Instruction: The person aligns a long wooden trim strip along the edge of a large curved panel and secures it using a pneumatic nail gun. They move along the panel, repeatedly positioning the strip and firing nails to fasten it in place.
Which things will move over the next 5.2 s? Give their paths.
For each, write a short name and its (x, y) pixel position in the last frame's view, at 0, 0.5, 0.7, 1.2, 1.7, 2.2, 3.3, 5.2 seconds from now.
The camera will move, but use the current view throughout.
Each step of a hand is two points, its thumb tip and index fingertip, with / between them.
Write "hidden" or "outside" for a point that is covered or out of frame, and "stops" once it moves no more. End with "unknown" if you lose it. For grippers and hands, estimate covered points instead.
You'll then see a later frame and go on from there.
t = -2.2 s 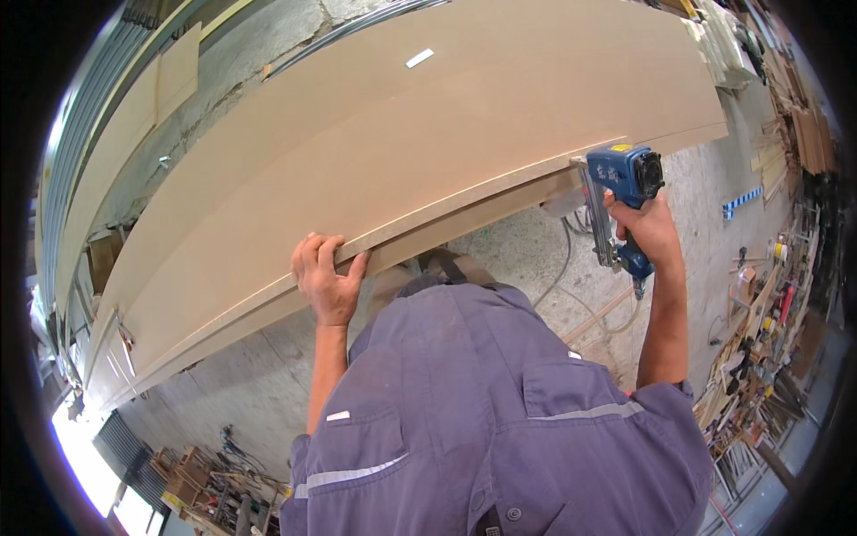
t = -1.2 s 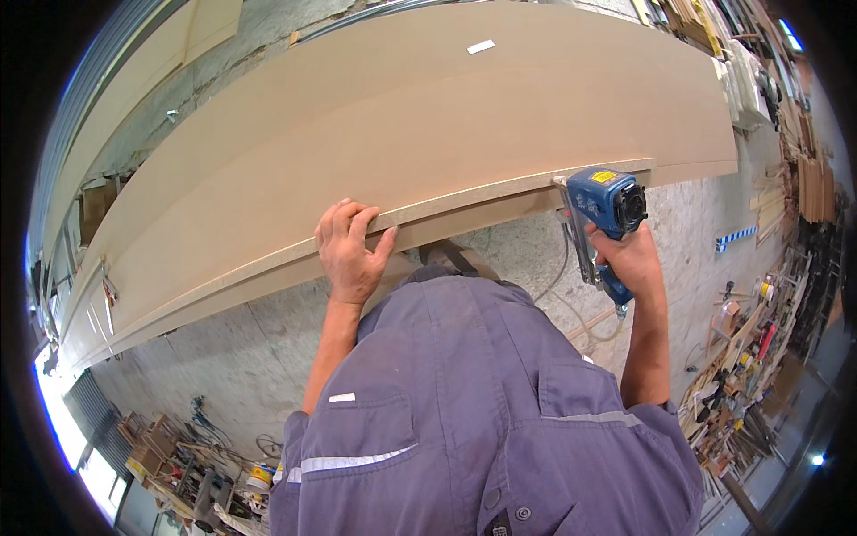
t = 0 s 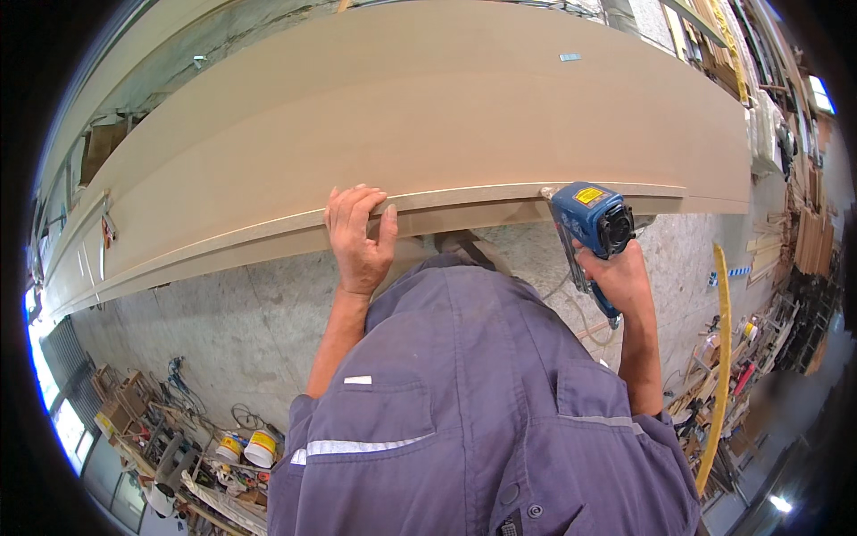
blue pneumatic nail gun: (589, 234) (588, 232) (588, 232) (580, 239) (563, 242) (550, 247) (515, 110) (474, 182)
left hand: (390, 209)/(383, 197) (402, 209)/(393, 195) (395, 213)/(386, 201) (365, 232)/(357, 225) (341, 258)/(334, 252) (338, 282)/(331, 278) (445, 268)/(390, 183) (402, 323)/(367, 309)
right hand: (583, 253)/(580, 239) (585, 254)/(582, 240) (585, 257)/(582, 242) (576, 266)/(580, 257) (562, 274)/(566, 261) (552, 283)/(557, 267) (576, 60)/(508, 48) (513, 151)/(477, 135)

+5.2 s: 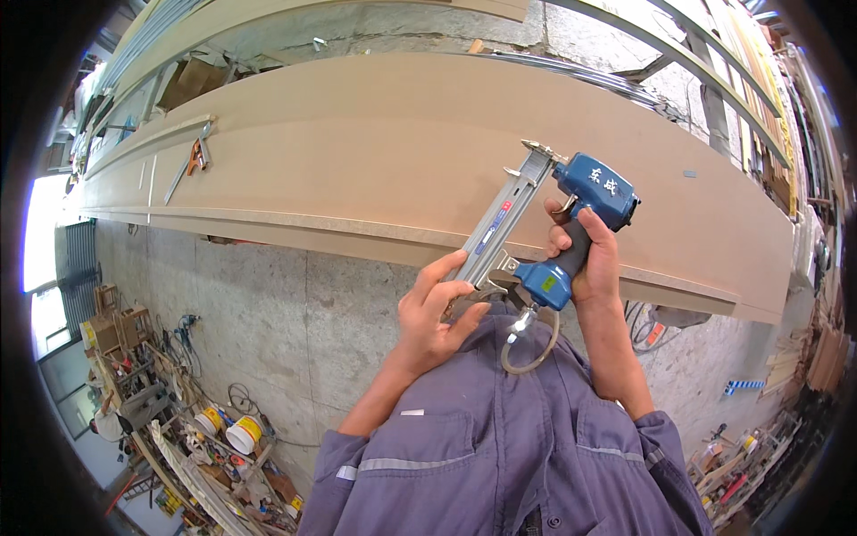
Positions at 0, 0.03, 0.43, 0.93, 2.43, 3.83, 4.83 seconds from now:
blue pneumatic nail gun: (560, 221) (562, 221) (542, 221) (580, 173) (363, 199) (508, 212) (589, 223)
left hand: (487, 305)/(469, 285) (486, 307)/(470, 287) (475, 252)/(463, 231) (434, 254)/(437, 254) (468, 357)/(469, 359) (480, 352)/(481, 355) (484, 348)/(484, 352)
right hand: (586, 209)/(563, 196) (586, 208)/(563, 195) (578, 204)/(551, 188) (585, 193)/(567, 170) (374, 212)/(388, 200) (522, 231)/(526, 212) (605, 243)/(605, 228)

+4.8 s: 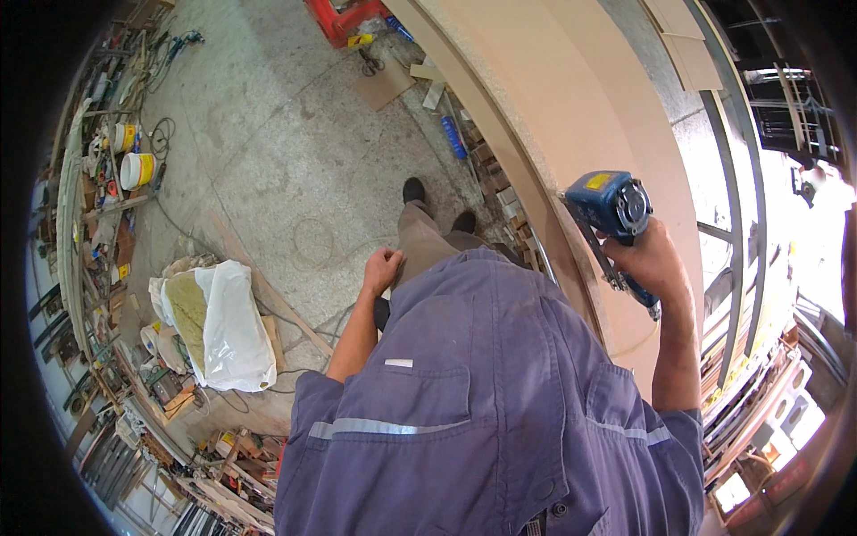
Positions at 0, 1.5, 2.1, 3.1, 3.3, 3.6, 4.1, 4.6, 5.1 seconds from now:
blue pneumatic nail gun: (609, 224) outside outside hidden hidden hidden hidden hidden hidden
left hand: (399, 254)/(394, 258) (332, 59)/(331, 69) outside outside stops
right hand: (609, 247)/(613, 240) outside outside unknown

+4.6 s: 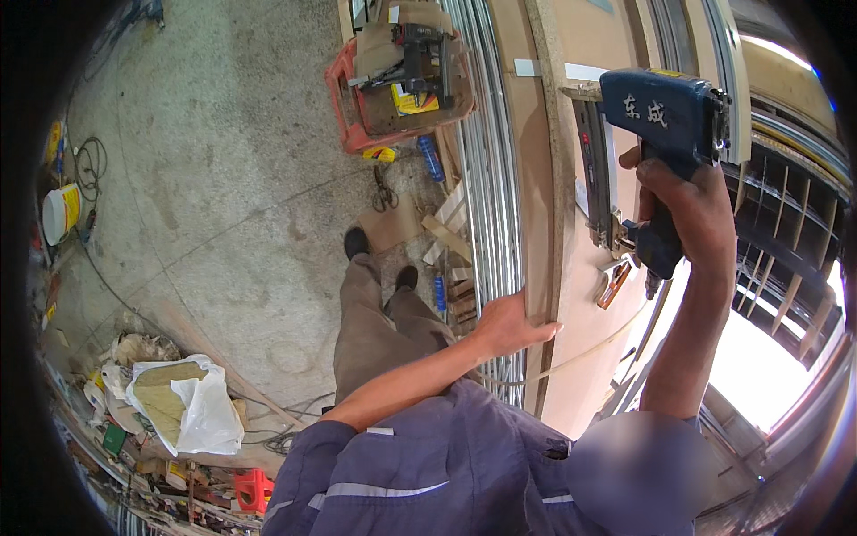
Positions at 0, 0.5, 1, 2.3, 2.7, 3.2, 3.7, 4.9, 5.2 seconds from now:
blue pneumatic nail gun: (651, 154) (651, 160) (656, 196) (643, 325) (634, 350) (627, 373) (617, 398) (601, 430) (598, 434)
left hand: (557, 330)/(541, 303) (556, 330)/(538, 294) (553, 326)/(539, 300) (508, 309)/(492, 288) (371, 297)/(361, 297) (358, 317)/(349, 318) (363, 319)/(355, 319) (371, 328)/(363, 329) (374, 331)/(366, 332)
right hand: (638, 168)/(630, 157) (634, 170)/(628, 158) (634, 196)/(632, 194) (619, 299)/(620, 280) (615, 322)/(617, 299) (608, 344)/(609, 321) (601, 365)/(603, 346) (588, 403)/(588, 386) (583, 410)/(583, 394)

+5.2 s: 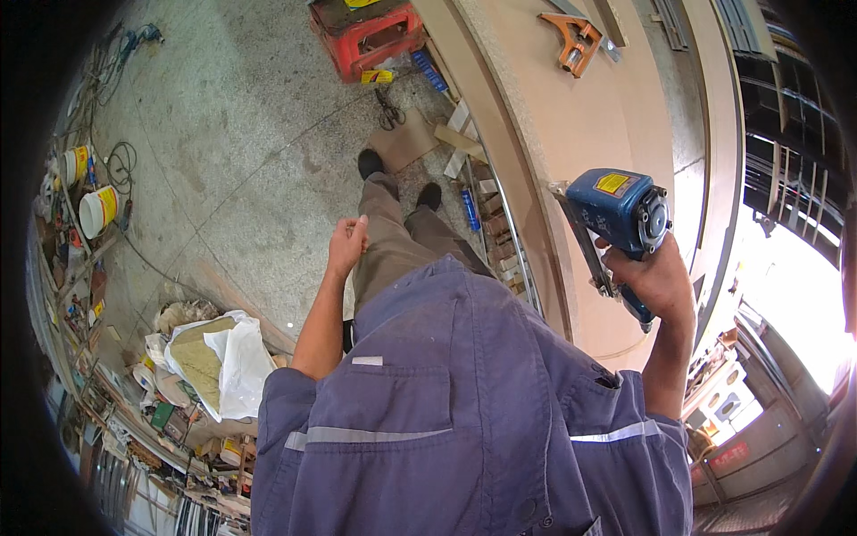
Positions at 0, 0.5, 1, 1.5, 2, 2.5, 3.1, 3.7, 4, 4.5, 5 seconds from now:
blue pneumatic nail gun: (613, 230) (615, 262) (615, 292) (624, 312) (618, 291) stops
left hand: (363, 219)/(361, 226) (367, 220)/(363, 226) (371, 221)/(367, 227) (381, 219)/(376, 223) (487, 175)/(498, 177) (468, 97)/(477, 103) (459, 73)/(470, 86) outside outside outside/(437, 15) (452, 102)/(443, 133)
right hand: (610, 257)/(608, 237) (610, 285)/(609, 270) (607, 309)/(607, 293) (608, 322)/(607, 305) (622, 280)/(612, 281) (627, 297)/(619, 297) (509, 229)/(499, 210) (521, 243)/(512, 224) (522, 242)/(511, 223) (521, 242)/(511, 223) (498, 227)/(490, 211)

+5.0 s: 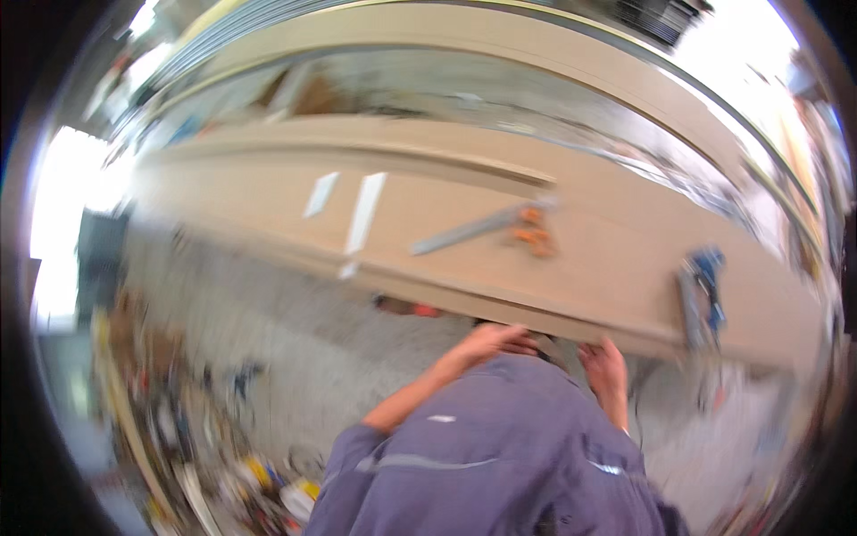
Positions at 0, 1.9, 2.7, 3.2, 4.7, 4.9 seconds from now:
blue pneumatic nail gun: (702, 292) (702, 292) (702, 292) (702, 290) (770, 300) (784, 326)
left hand: (519, 326)/(530, 335) (710, 394)/(710, 388) (659, 293)/(646, 290) (665, 269)/(653, 267) (758, 284)/(752, 280) (769, 312)/(764, 307)
right hand: (604, 338)/(592, 335) (599, 465)/(596, 463) (624, 447)/(620, 443) (637, 460)/(632, 456) (672, 457)/(668, 452) (733, 428)/(728, 421)

